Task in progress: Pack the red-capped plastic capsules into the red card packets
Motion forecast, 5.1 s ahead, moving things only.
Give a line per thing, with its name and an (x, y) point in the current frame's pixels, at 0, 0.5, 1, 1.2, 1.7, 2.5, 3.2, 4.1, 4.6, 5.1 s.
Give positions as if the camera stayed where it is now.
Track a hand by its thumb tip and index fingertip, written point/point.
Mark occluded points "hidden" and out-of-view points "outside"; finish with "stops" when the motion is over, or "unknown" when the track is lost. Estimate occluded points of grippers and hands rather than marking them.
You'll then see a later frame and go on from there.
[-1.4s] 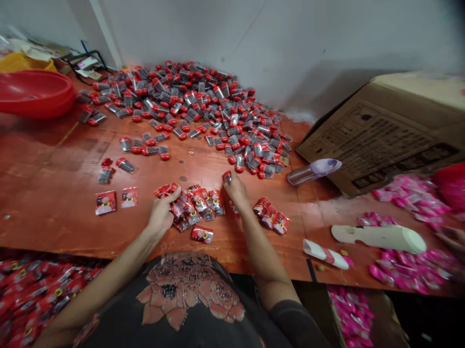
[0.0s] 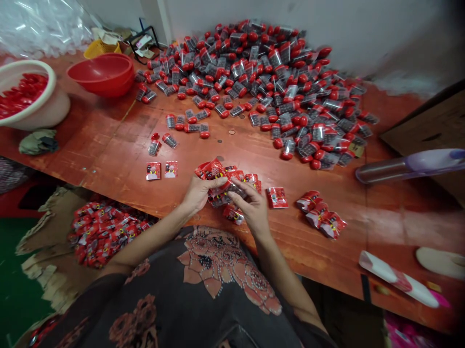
red-capped plastic capsule: (234, 188) (234, 188) (234, 188) (234, 190) (233, 189) (227, 190) (224, 190) (230, 179) hidden hidden
red-capped plastic capsule: (288, 149) (288, 149) (288, 149) (288, 149) (288, 149) (288, 149) (288, 149) (288, 149) (276, 158) (261, 168)
left hand: (229, 178)/(220, 173) (224, 176)/(218, 172) (220, 173)/(217, 171) (221, 172)/(217, 173) (221, 177)/(218, 177) (226, 189)/(222, 186) (223, 186)/(217, 183) (232, 176)/(227, 171) (224, 169)/(220, 168) (219, 165)/(215, 166)
right hand: (231, 193)/(231, 179) (232, 195)/(233, 180) (234, 194)/(234, 180) (232, 195)/(232, 182) (232, 195)/(233, 182) (230, 193)/(229, 184) (225, 197)/(225, 181) (233, 182)/(232, 170) unknown

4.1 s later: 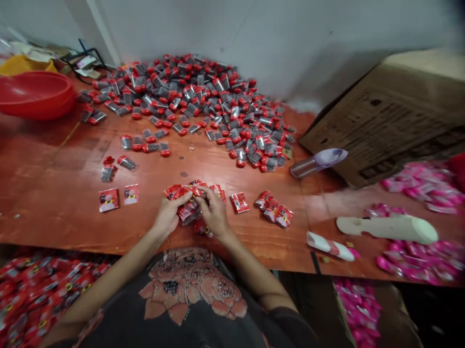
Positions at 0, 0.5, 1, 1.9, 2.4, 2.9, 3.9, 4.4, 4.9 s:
stack of red card packets: (175, 193) (171, 191) (169, 193) (168, 193) (170, 194) (171, 199) (171, 199) (172, 202) (173, 209)
red-capped plastic capsule: (241, 159) (231, 169) (220, 181) (192, 200) (193, 206) (195, 211) (197, 212) (191, 212) (188, 217)
left hand: (194, 194)/(189, 189) (186, 188)/(182, 187) (181, 185)/(178, 186) (182, 188)/(179, 187) (189, 203)/(183, 194) (191, 207)/(186, 195) (186, 207)/(180, 201) (189, 209)/(183, 206) (189, 215)/(185, 216)

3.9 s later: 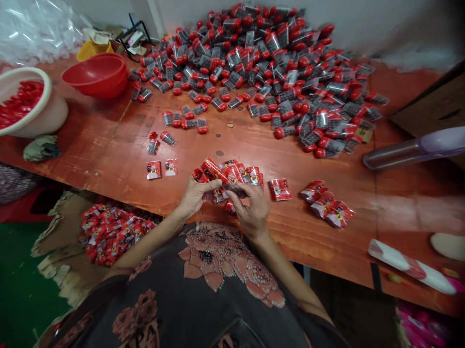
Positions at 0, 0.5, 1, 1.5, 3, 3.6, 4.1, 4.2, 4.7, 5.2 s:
stack of red card packets: (207, 173) (208, 175) (208, 183) (206, 185) (202, 188) (203, 188) (199, 185) (200, 184) (201, 190) (201, 203)
bunch of packed capsules: (244, 175) (244, 175) (244, 175) (244, 175) (244, 175) (244, 175) (244, 175) (244, 175) (229, 185) (213, 189)
red-capped plastic capsule: (232, 189) (227, 188) (223, 193) (222, 190) (223, 195) (221, 197) (221, 195) (221, 195) hidden hidden
left hand: (222, 182)/(216, 176) (225, 184)/(219, 181) (223, 191)/(219, 191) (220, 187)/(216, 192) (215, 187)/(217, 184) (217, 193)/(218, 185) (214, 190)/(210, 179) (213, 189)/(208, 176) (213, 194)/(207, 178) (211, 212)/(198, 186)
right hand: (230, 194)/(232, 184) (227, 191)/(229, 177) (219, 198)/(221, 183) (222, 196)/(224, 182) (223, 199)/(223, 190) (229, 197)/(225, 189) (237, 219)/(232, 204) (251, 256)/(245, 237) (237, 222)/(237, 191) (217, 204)/(212, 180)

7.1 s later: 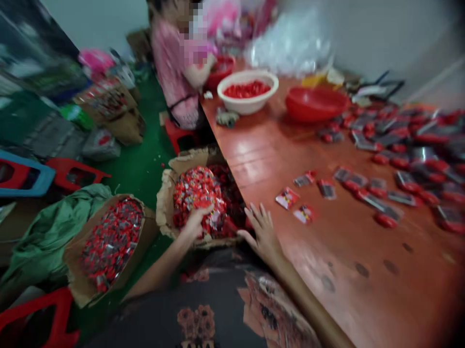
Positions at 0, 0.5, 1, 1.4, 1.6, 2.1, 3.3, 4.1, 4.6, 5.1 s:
stack of red card packets: (209, 215) (307, 240) (351, 262) (368, 252) (380, 258) (406, 263) (458, 294) outside outside outside
red-capped plastic capsule: hidden hidden hidden hidden hidden (424, 309) outside outside outside outside
left hand: (216, 205)/(211, 209) (330, 256)/(313, 246) (379, 270)/(356, 266) (393, 259)/(378, 255) (403, 265)/(389, 261) (427, 269)/(422, 269) outside/(443, 307) outside/(453, 322) outside outside

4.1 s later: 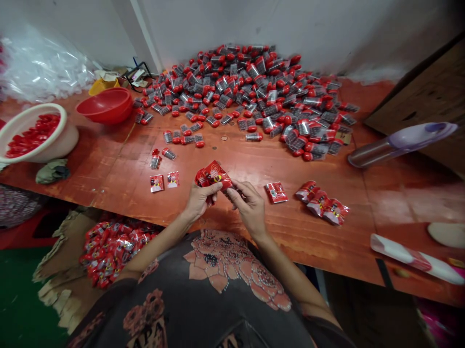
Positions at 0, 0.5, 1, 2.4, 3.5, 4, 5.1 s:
red-capped plastic capsule: (230, 185) (229, 187) (231, 187) (228, 194) (241, 178) stops
red-capped plastic capsule: (254, 137) (254, 137) (254, 137) (254, 137) (254, 137) hidden (227, 182)
left hand: (223, 182)/(216, 185) (224, 182)/(219, 173) (229, 186)/(222, 178) (222, 185)/(212, 185) (217, 178)/(214, 175) (208, 169)/(207, 168) (212, 169)/(209, 173)
right hand: (231, 190)/(228, 178) (227, 193)/(227, 183) (228, 194)/(229, 180) (225, 199)/(229, 182) (220, 180)/(218, 174) (241, 141)/(243, 140) (226, 187)/(230, 174)

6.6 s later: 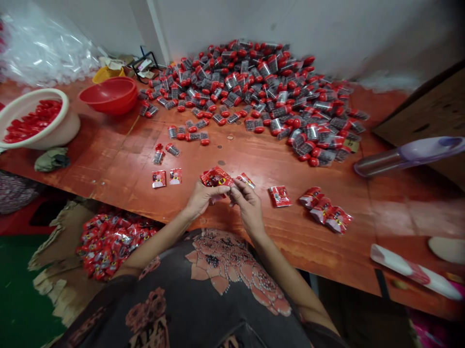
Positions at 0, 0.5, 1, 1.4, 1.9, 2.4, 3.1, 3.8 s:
red-capped plastic capsule: (231, 187) (231, 186) (226, 188) (227, 188) (239, 180) (237, 181) (237, 181) hidden
red-capped plastic capsule: hidden hidden hidden hidden hidden (276, 136) (231, 188) (231, 188)
left hand: (231, 187)/(226, 184) (227, 183)/(223, 179) (221, 177)/(217, 175) (227, 181)/(221, 180) (217, 177)/(215, 171) (215, 173)/(215, 169) (218, 170)/(214, 175) (226, 179)/(220, 182)
right hand: (233, 190)/(232, 179) (232, 191)/(231, 177) (229, 194)/(227, 182) (226, 194)/(228, 179) (242, 182)/(242, 181) (270, 136)/(277, 133) (232, 194)/(233, 181) (233, 196)/(233, 182)

